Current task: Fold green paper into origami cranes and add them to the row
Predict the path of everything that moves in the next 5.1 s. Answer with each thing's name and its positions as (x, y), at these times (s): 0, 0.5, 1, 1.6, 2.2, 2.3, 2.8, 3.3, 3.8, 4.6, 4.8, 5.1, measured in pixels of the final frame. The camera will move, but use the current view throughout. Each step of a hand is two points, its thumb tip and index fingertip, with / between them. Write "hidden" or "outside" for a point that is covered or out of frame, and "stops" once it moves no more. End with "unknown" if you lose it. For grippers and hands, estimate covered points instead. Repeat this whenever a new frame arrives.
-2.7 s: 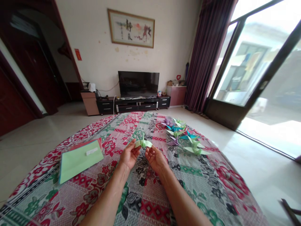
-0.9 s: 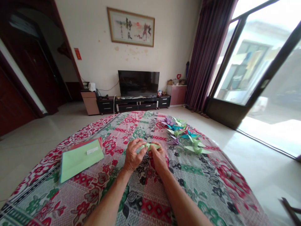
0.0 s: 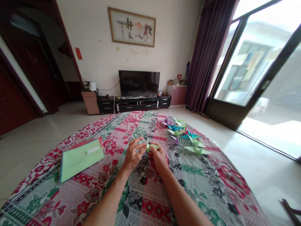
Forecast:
light green origami crane: (149, 147) (146, 148) (148, 147) (147, 149) (144, 149) stops
right hand: (151, 146)/(151, 144) (149, 146)/(149, 144) (146, 147)/(149, 144) (150, 145)/(150, 142) (149, 146)/(147, 146) (149, 146)/(148, 146) (149, 147)/(147, 148) (149, 146)/(147, 147) (149, 147)/(146, 148) (147, 147)/(142, 147) stops

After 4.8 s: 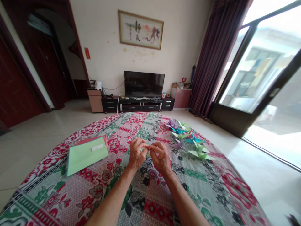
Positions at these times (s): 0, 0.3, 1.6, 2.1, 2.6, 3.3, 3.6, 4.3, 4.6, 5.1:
light green origami crane: (148, 152) (148, 152) (147, 153) (150, 149) (151, 147) (150, 148) (150, 148) (150, 145) stops
left hand: (146, 147)/(148, 148) (145, 147)/(148, 148) (145, 146)/(148, 147) (146, 145)/(148, 145) (147, 146)/(148, 143) (145, 145)/(143, 139) (144, 145)/(143, 140) stops
right hand: (151, 149)/(146, 147) (151, 149)/(145, 147) (150, 149)/(145, 147) (159, 147)/(159, 144) (154, 147)/(153, 151) (156, 147)/(155, 150) (157, 147)/(156, 151) (156, 145)/(156, 147) stops

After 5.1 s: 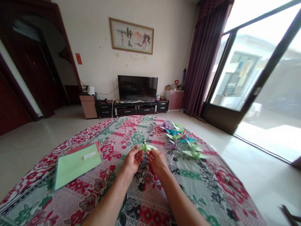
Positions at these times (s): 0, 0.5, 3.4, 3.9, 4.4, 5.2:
light green origami crane: (145, 148) (147, 136) (155, 127) stops
left hand: (138, 149)/(137, 145) (142, 137)/(140, 134) (158, 131)/(158, 130) (149, 136)/(152, 135) (113, 146)/(115, 142) (117, 142)/(119, 138)
right hand: (151, 148)/(152, 150) (152, 135)/(154, 137) unknown

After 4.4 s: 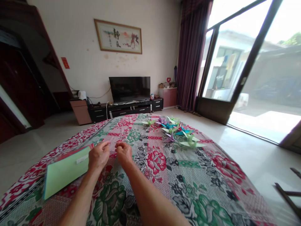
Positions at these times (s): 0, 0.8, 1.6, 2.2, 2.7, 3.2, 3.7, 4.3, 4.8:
light green square paper sheet: hidden hidden hidden (101, 160) (97, 156) (97, 155) (124, 151) (130, 149) (130, 148)
pack of colored paper in plastic sleeve: (68, 169) (68, 169) (80, 162) (82, 164) (81, 164) (78, 165) (79, 165) (73, 165) (71, 165)
left hand: (108, 145)/(110, 142) (112, 141)/(114, 137) (83, 159)/(72, 160) (99, 157)/(92, 153) (95, 155)/(87, 154) (95, 155)/(86, 155) (90, 153)/(82, 156) (98, 155)/(89, 153) (97, 154)/(90, 153)
right hand: (119, 147)/(114, 145) (135, 144)/(131, 142) (92, 163)/(96, 157) (114, 142)/(112, 140) (104, 153)/(104, 157) (108, 152)/(108, 156) (138, 148)/(135, 151) (144, 149)/(141, 152) (143, 149)/(141, 152)

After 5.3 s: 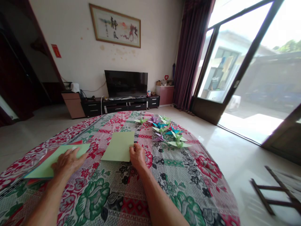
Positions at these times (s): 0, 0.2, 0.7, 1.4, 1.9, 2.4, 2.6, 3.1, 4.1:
light green square paper sheet: (119, 146) (120, 146) (127, 140) (126, 141) (131, 137) (128, 141) (128, 141) (122, 135) (131, 152)
left hand: (87, 150)/(79, 147) (91, 143)/(88, 142) (118, 142)/(115, 136) (117, 142)/(118, 139) (112, 141)/(110, 133) (115, 145)/(118, 141) (114, 145)/(116, 144) (113, 141)/(113, 141) (115, 147)/(118, 143)
right hand: (132, 147)/(129, 149) (132, 147)/(129, 148) (137, 142)/(133, 143) (132, 141)/(132, 141) (135, 140)/(136, 140) (135, 141)/(135, 140) (136, 143)/(139, 135) (138, 136)/(136, 136) (135, 150)/(131, 144)

